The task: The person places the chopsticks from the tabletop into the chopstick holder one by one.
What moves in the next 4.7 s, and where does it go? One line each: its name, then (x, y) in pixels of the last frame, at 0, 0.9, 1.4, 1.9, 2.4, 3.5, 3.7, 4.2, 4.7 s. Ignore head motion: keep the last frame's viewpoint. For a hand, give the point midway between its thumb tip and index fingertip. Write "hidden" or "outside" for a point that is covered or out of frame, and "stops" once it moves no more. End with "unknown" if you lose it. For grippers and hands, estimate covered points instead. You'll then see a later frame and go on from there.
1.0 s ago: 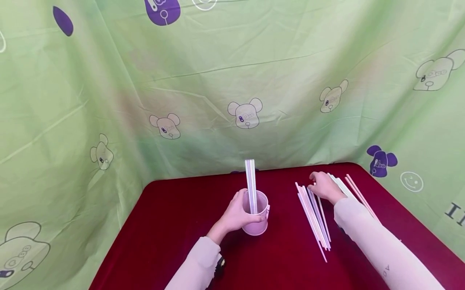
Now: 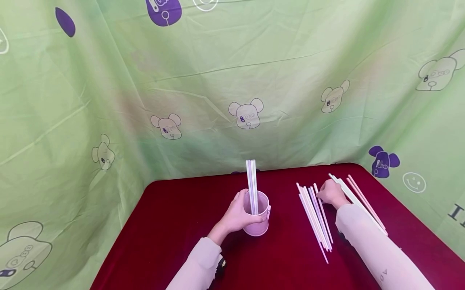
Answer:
pale yellow chopstick: (324, 213) (322, 205) (303, 187) (286, 168) (274, 167) (258, 192) stops
right hand: (328, 198) (324, 186) (308, 165) (294, 146) (283, 148) (263, 179) (261, 182) (281, 175) (307, 178)

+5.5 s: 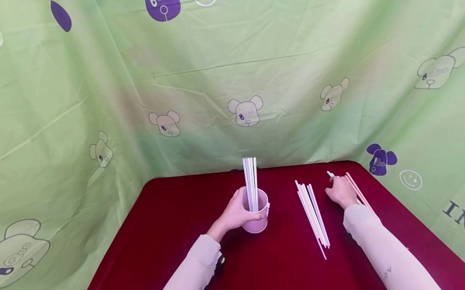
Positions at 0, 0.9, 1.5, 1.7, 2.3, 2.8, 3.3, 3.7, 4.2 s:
mint green chopstick: (349, 197) (346, 199) (343, 199) (340, 201) (332, 196) (307, 169) (276, 157) (267, 170) (261, 184)
right hand: (336, 188) (348, 194) (347, 192) (346, 194) (337, 189) (314, 162) (282, 150) (273, 165) (265, 180)

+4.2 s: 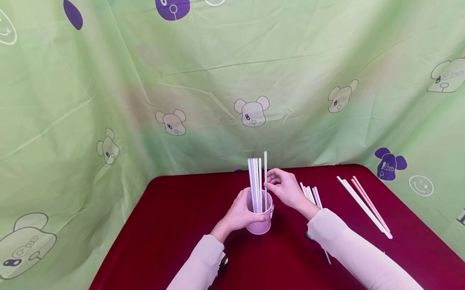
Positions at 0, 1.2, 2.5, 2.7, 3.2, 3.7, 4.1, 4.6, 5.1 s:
mint green chopstick: (360, 204) (360, 204) (360, 204) (356, 204) (351, 205) (343, 205) (323, 191) (296, 166) (279, 162)
right hand: (270, 181) (287, 179) (361, 199) (360, 199) (356, 198) (348, 198) (328, 182) (302, 160) (284, 158)

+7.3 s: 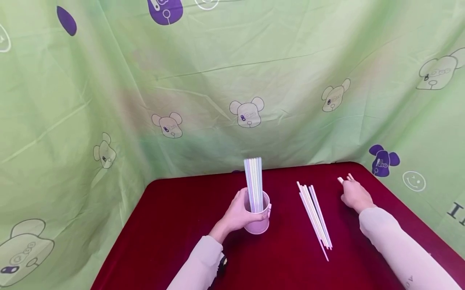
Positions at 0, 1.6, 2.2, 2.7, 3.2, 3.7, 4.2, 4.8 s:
pale pink chopstick: (361, 206) (345, 208) (308, 177) (280, 162) (267, 180) (260, 190) (259, 190) hidden
right hand: (352, 194) (348, 198) (315, 167) (288, 153) (272, 172) (266, 187) (272, 184) (317, 171)

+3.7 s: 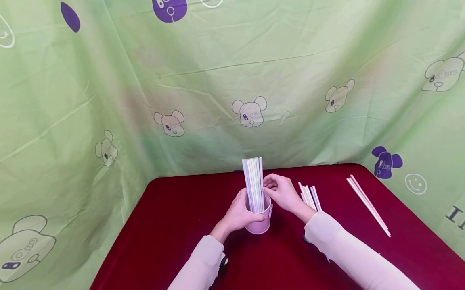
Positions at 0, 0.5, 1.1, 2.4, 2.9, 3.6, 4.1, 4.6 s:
pale yellow chopstick: (368, 207) (368, 207) (368, 207) (364, 207) (360, 207) (332, 192) (294, 164) (272, 170)
right hand: (268, 187) (274, 184) (320, 172) (367, 198) (364, 198) (334, 180) (301, 153) (277, 162)

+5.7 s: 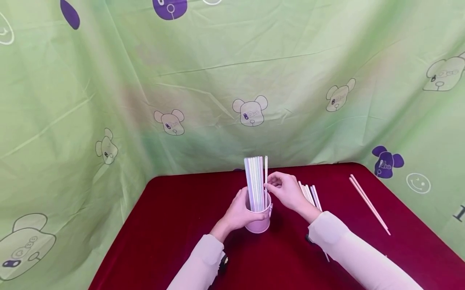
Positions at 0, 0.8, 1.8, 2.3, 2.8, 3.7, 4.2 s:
orange chopstick: (369, 205) (369, 205) (369, 206) hidden hidden (294, 167) (276, 171)
right hand: (271, 184) (294, 176) (370, 200) unknown

